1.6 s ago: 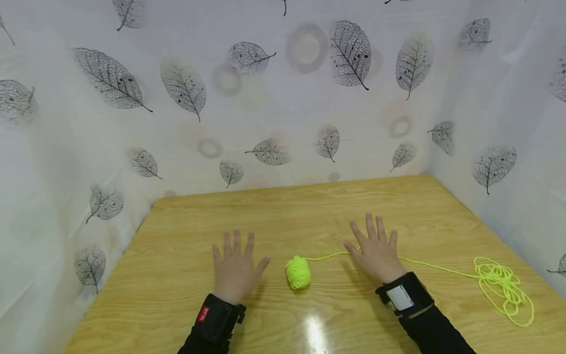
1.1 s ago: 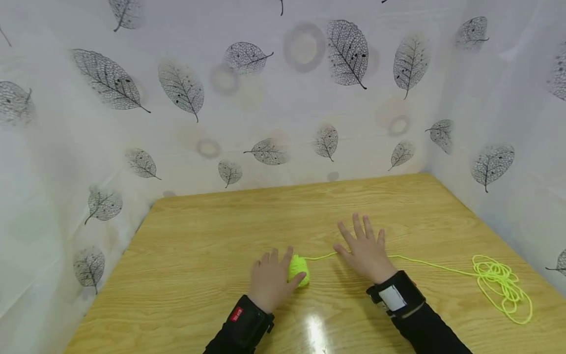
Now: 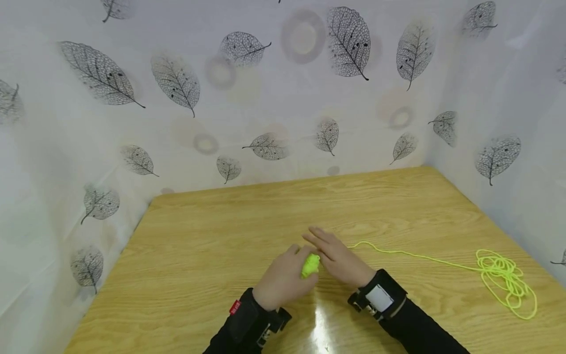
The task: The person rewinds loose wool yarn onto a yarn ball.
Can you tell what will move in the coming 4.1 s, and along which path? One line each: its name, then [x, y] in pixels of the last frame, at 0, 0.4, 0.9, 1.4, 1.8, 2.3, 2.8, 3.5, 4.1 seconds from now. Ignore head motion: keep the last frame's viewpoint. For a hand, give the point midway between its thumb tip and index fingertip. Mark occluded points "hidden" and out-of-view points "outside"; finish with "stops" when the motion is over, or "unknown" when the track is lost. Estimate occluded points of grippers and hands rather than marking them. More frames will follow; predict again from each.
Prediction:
neon yellow yarn ball: [310, 265] [307, 256] [288, 239] [251, 221] [232, 215] [237, 218] [271, 246] [311, 285] [308, 291]
loose neon yellow yarn: [503, 275] [503, 275] [502, 275] [499, 275] [477, 277] [459, 279] [443, 276] stops
left hand: [316, 263] [316, 252] [295, 234] [254, 213] [236, 212] [238, 217] [272, 240] [312, 280] [306, 281]
right hand: [310, 243] [308, 256] [302, 262] [303, 266] [305, 267] [319, 272] [343, 261] [365, 230] [351, 221]

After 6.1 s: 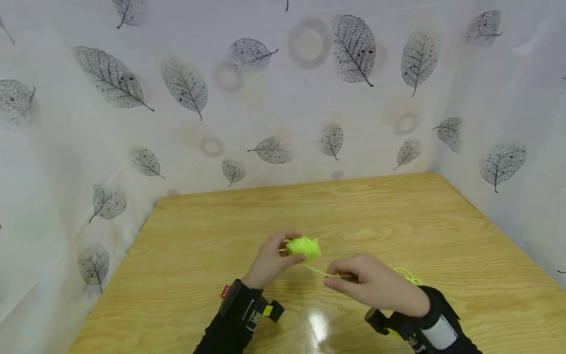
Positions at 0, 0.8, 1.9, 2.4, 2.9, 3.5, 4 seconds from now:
neon yellow yarn ball: [303, 248] [319, 280] [299, 235] [292, 226] [288, 228] [302, 252] [318, 284]
loose neon yellow yarn: [408, 280] [395, 292] [412, 290] [380, 282] [350, 321] [356, 303] [364, 292]
left hand: [304, 246] [317, 274] [293, 232] [288, 225] [285, 226] [302, 249] [316, 277]
right hand: [326, 286] [348, 246] [310, 266] [306, 290] [312, 295] [332, 272] [347, 247]

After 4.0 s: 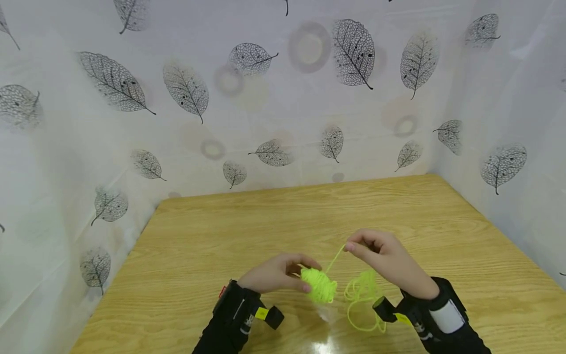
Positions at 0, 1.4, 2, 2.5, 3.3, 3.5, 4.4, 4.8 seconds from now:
neon yellow yarn ball: [318, 286] [288, 223] [282, 222] [287, 233] [313, 289] [310, 289] [292, 229] [287, 225]
loose neon yellow yarn: [364, 294] [351, 312] [353, 325] [354, 313] [356, 298] [355, 299] [356, 318] [349, 323]
left hand: [317, 279] [281, 224] [278, 222] [284, 231] [312, 281] [309, 280] [286, 227] [283, 225]
right hand: [347, 249] [307, 276] [310, 298] [326, 291] [352, 241] [348, 238] [306, 286] [304, 301]

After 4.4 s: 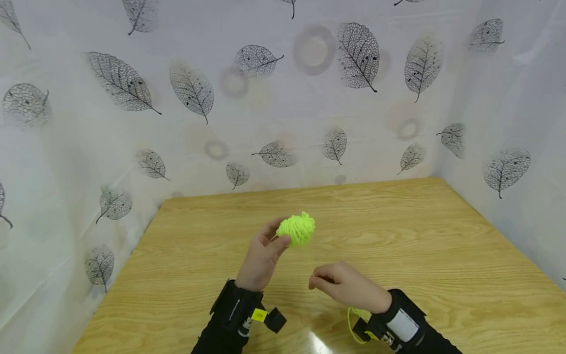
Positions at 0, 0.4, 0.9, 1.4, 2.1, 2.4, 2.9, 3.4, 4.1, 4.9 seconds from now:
neon yellow yarn ball: [296, 229] [291, 225] [303, 243] [321, 278] [305, 244] [289, 225] [285, 223] [305, 255] [322, 285] [292, 226]
loose neon yellow yarn: [360, 319] [352, 324] [349, 319] [351, 307] [348, 307] [345, 312] [343, 314] [350, 308] [350, 309] [344, 311]
left hand: [290, 227] [287, 225] [301, 242] [318, 271] [297, 240] [282, 224] [281, 224] [304, 251] [317, 276] [283, 225]
right hand: [309, 286] [308, 302] [324, 287] [344, 254] [321, 259] [313, 271] [315, 286] [336, 271] [349, 247] [313, 272]

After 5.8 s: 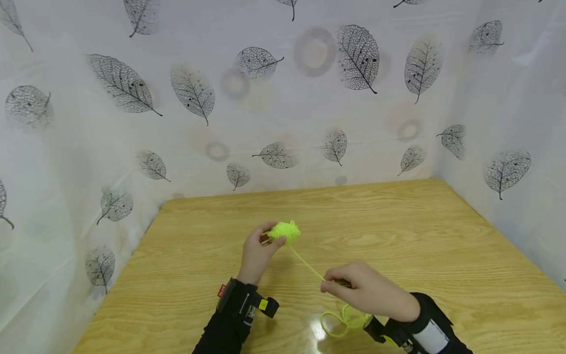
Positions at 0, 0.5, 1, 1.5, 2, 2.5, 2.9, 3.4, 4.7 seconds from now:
neon yellow yarn ball: [285, 232] [305, 265] [310, 280] [295, 238] [269, 214] [268, 214] [279, 222] [306, 260] [294, 231]
loose neon yellow yarn: [347, 320] [365, 300] [367, 300] [359, 302] [351, 308] [345, 324] [356, 318] [369, 292] [350, 299]
left hand: [281, 230] [302, 261] [307, 272] [287, 235] [261, 216] [263, 216] [274, 224] [304, 256] [286, 228]
right hand: [323, 292] [350, 256] [349, 240] [318, 259] [312, 279] [312, 303] [328, 293] [351, 259] [313, 267]

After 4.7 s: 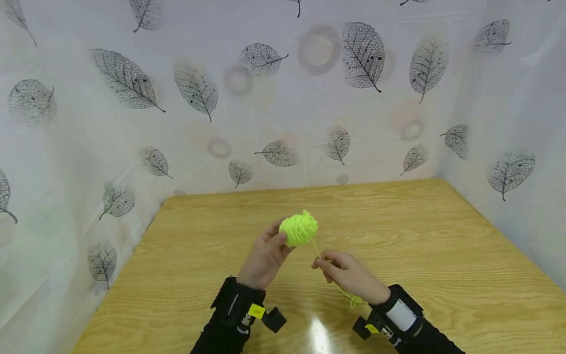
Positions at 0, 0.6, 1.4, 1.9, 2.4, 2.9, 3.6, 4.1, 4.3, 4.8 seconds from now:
neon yellow yarn ball: [298, 229] [283, 218] [310, 259] [322, 282] [303, 241] [287, 219] [297, 237] [324, 273] [325, 275] [304, 235]
loose neon yellow yarn: [353, 298] [306, 274] [378, 286] [380, 270] [359, 288] [358, 312] [366, 306] [380, 281] [375, 277] [333, 281]
left hand: [289, 227] [278, 219] [308, 254] [318, 274] [295, 237] [280, 220] [294, 235] [319, 267] [321, 267] [295, 232]
right hand: [316, 266] [307, 296] [355, 263] [363, 230] [329, 248] [309, 282] [327, 273] [353, 240] [348, 237] [321, 265]

